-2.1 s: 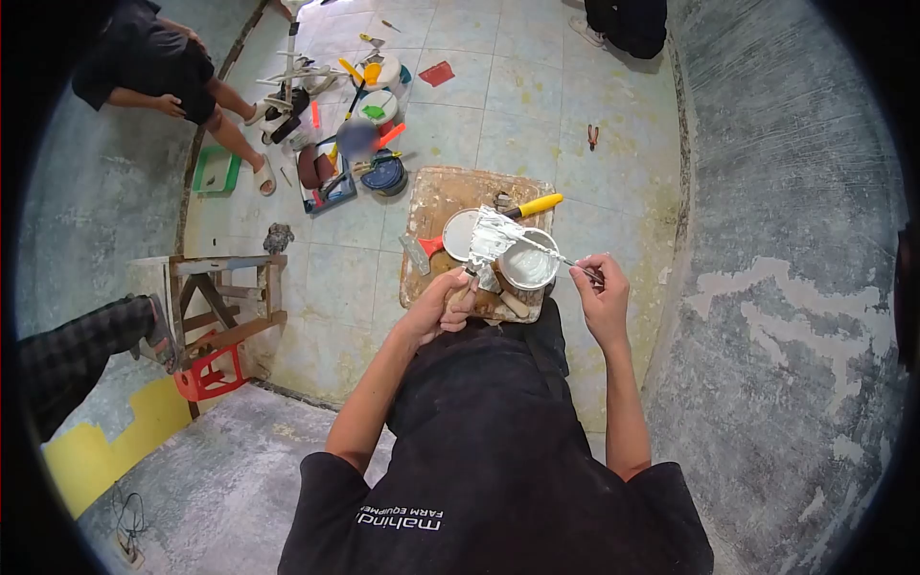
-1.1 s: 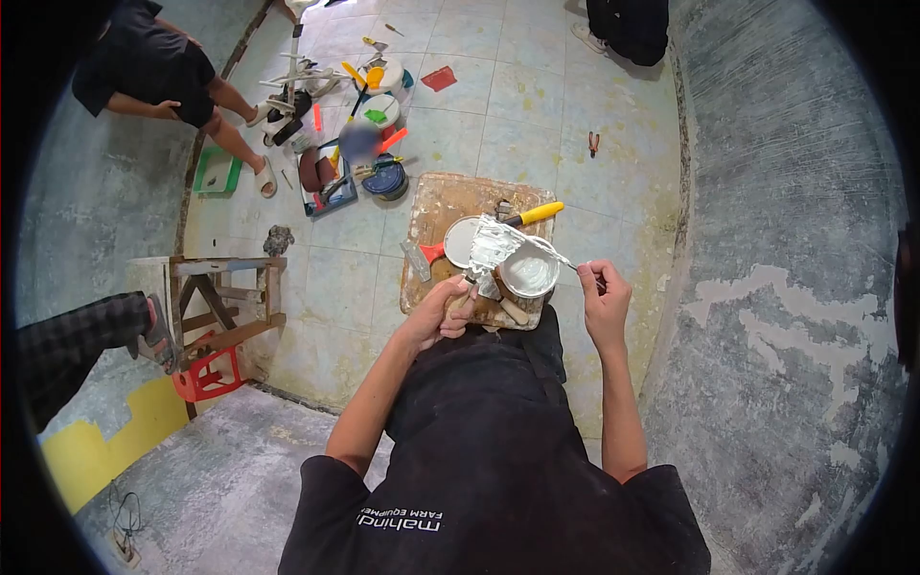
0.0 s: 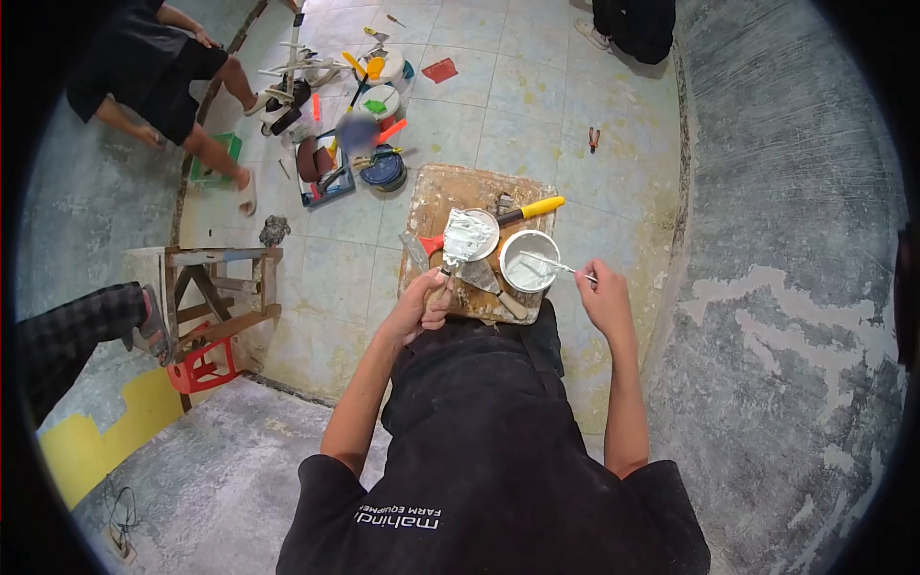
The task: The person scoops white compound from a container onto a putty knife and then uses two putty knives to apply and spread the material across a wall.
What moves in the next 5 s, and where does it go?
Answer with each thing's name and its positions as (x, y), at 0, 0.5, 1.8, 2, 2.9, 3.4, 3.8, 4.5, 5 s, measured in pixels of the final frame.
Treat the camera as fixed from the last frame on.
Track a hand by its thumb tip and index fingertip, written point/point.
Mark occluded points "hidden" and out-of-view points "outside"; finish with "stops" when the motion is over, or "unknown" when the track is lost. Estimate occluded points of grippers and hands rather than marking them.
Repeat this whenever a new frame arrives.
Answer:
wooden-handled putty knife (narrower blade): (457, 253) (464, 258) (489, 261) (490, 261) (489, 270) (493, 263) (491, 259) (420, 244) (396, 239)
thin metal stirring rod: (558, 266) (543, 270) (532, 287) (533, 288) (559, 258) (556, 261) (565, 263) (595, 253) (532, 205)
left hand: (442, 276)/(450, 286) (451, 281)/(455, 291) (472, 284)/(479, 292) (471, 284)/(478, 293) (471, 290)/(479, 301) (474, 285)/(480, 297) (474, 282)/(478, 294) (411, 267)/(420, 276) (387, 266)/(400, 273)
right hand: (582, 272)/(589, 277) (560, 270)/(567, 274) (554, 294)/(558, 313) (555, 296)/(560, 307) (587, 279)/(581, 289) (585, 283)/(588, 287) (589, 281)/(600, 285) (631, 256)/(630, 257) (553, 201)/(549, 195)

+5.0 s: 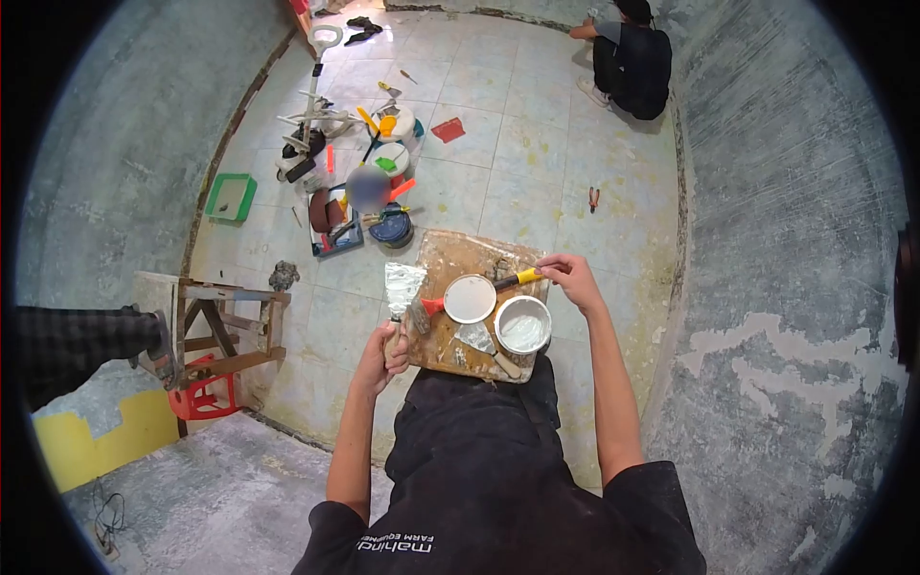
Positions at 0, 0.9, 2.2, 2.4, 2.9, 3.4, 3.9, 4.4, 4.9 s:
wooden-handled putty knife (narrower blade): (400, 303) (428, 295) (423, 359) (436, 361) (452, 365) stops
wooden-handled putty knife (wider blade): (489, 348) (489, 348) (488, 360) (500, 366) (526, 396) (520, 398) (502, 413) (511, 429) (535, 454)
thin metal stirring rod: (525, 273) (526, 268) (495, 367) (511, 377) (538, 399) (542, 405) (548, 430) (544, 455) (535, 450)
left hand: (391, 326)/(402, 333) (421, 316)/(432, 324) (432, 377)/(437, 371) (443, 378)/(449, 373) (456, 380)/(461, 379) (451, 391)/(436, 382) (510, 447)/(518, 438) (503, 462)/(512, 459) (518, 485)/(523, 483)
right hand: (545, 270)/(541, 263) (542, 300)/(535, 298) (512, 388)/(519, 382) (519, 399)/(528, 391) (540, 430)/(551, 421) (534, 434)/(548, 428) (517, 454)/(535, 452) (551, 476)/(553, 479) (558, 469)/(554, 485)

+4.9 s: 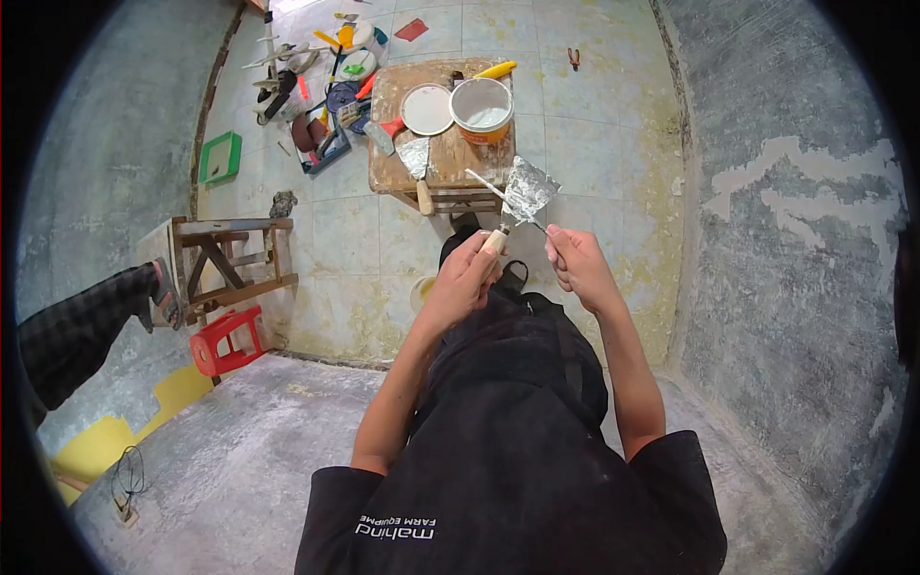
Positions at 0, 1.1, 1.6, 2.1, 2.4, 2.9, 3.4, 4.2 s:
wooden-handled putty knife (wider blade): (515, 211) (429, 219) (390, 155) (427, 117) (454, 115) (468, 110) (463, 108) (458, 119)
thin metal stirring rod: (512, 203) (537, 136) (482, 101) (521, 86) (522, 96) (512, 105) (507, 104) (503, 95)
left hand: (494, 247)/(507, 253) (414, 248)/(430, 256) (374, 178)/(390, 184) (415, 138)/(430, 147) (447, 136)/(462, 144) (462, 138)/(474, 144) (454, 139)/(465, 145) (452, 146)/(468, 152)
right hand: (553, 229)/(555, 260) (574, 155)/(573, 175) (486, 95)/(499, 100) (562, 81)/(569, 98) (565, 89)/(571, 108) (550, 98)/(565, 124) (546, 105)/(546, 117) (538, 88)/(551, 102)

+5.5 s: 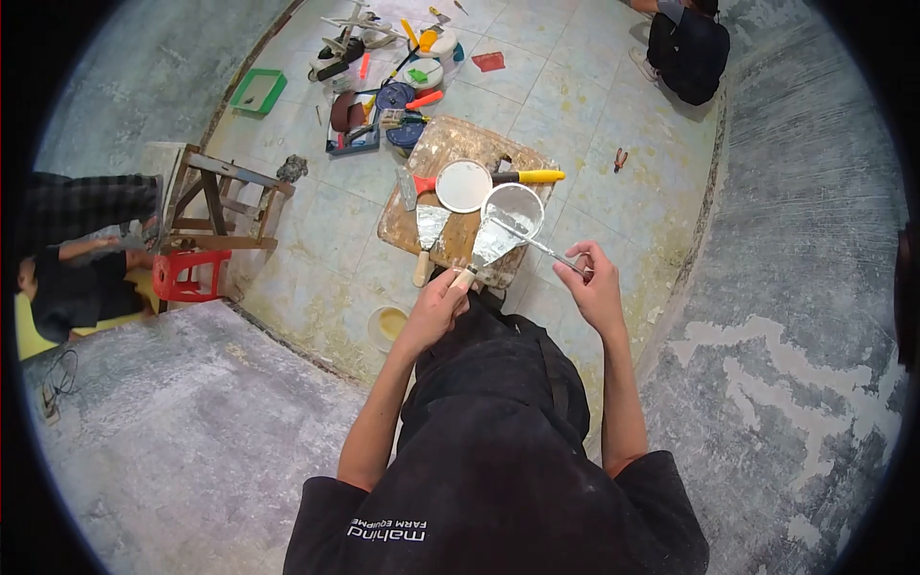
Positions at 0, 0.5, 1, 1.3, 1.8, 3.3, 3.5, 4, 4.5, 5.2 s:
wooden-handled putty knife (wider blade): (486, 250) (465, 254) (434, 256) (444, 260) (477, 244) (495, 231) (494, 232) (493, 237) (437, 255) (465, 256)
thin metal stirring rod: (539, 246) (546, 219) (525, 216) (516, 221) (541, 225) (547, 240) (547, 252) (565, 241) (531, 215) (535, 239)
left hand: (464, 284)/(473, 291) (446, 284)/(455, 289) (419, 288)/(429, 293) (429, 289)/(439, 295) (463, 271)/(471, 278) (474, 261)/(479, 267) (474, 264)/(481, 270) (471, 269)/(479, 276) (424, 285)/(435, 290) (453, 285)/(463, 290)
right hand: (568, 256)/(571, 268) (574, 238)/(576, 258) (526, 211)/(543, 213) (526, 220)/(543, 229) (578, 239)/(579, 264) (574, 265)/(575, 263) (571, 271)/(573, 268) (601, 249)/(596, 281) (546, 218)/(560, 227) (569, 249)/(566, 263)

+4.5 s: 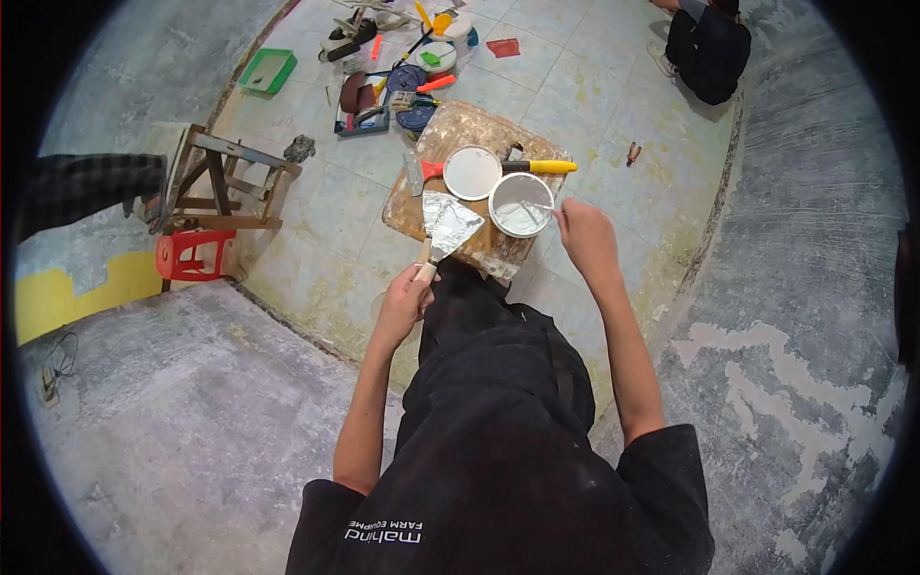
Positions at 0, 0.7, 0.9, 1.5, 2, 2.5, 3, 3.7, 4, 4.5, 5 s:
wooden-handled putty knife (wider blade): (441, 244) (471, 247) (482, 241) (487, 240) (482, 235) (473, 227) (425, 225) (392, 238) stops
thin metal stirring rod: (540, 207) (544, 232) (539, 239) (547, 242) (556, 239) (579, 231) (546, 206) (533, 206) (536, 220) (532, 204) (537, 202)
left hand: (427, 275)/(438, 281) (457, 276)/(467, 282) (465, 271)/(477, 276) (467, 270)/(480, 276) (461, 270)/(476, 272) (451, 264)/(471, 267) (412, 259)/(428, 259) (389, 266)/(401, 268) stops
right hand: (556, 211)/(570, 221) (579, 244)/(575, 259) (566, 249)/(564, 256) (575, 260)/(585, 266) (598, 258)/(597, 261) (633, 254)/(631, 250) (575, 205)/(576, 205) (538, 197)/(545, 200) (547, 211)/(554, 215) (546, 206)/(547, 207) (557, 199)/(567, 206)

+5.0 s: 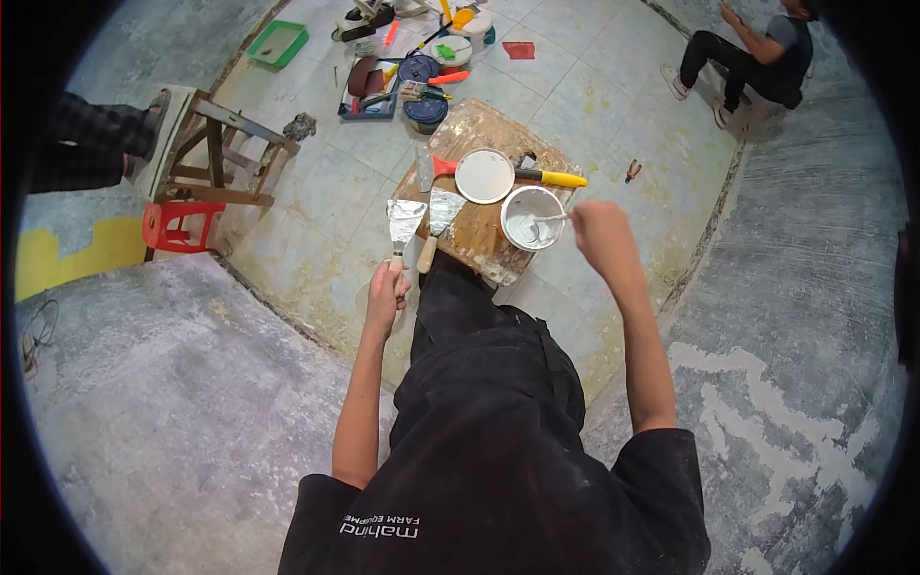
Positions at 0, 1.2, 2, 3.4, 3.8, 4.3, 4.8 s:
wooden-handled putty knife (narrower blade): (437, 227) (437, 227) (441, 225) (457, 469) (604, 541) (692, 553) (679, 571)
wooden-handled putty knife (wider blade): (401, 237) (404, 248) (331, 439) (580, 518) (692, 517) (729, 524) (707, 557)
left hand: (394, 267)/(405, 270) (395, 276)/(403, 278) (346, 455)/(355, 449) (586, 509)/(582, 500) (694, 506)/(688, 502) (738, 513)/(735, 509) (713, 549)/(708, 549)
right hand: (573, 216)/(582, 224) (574, 243)/(593, 215) (412, 253)/(441, 263) (454, 478)/(450, 475) (610, 540)/(606, 538) (698, 552)/(693, 557) (685, 566)/(681, 572)

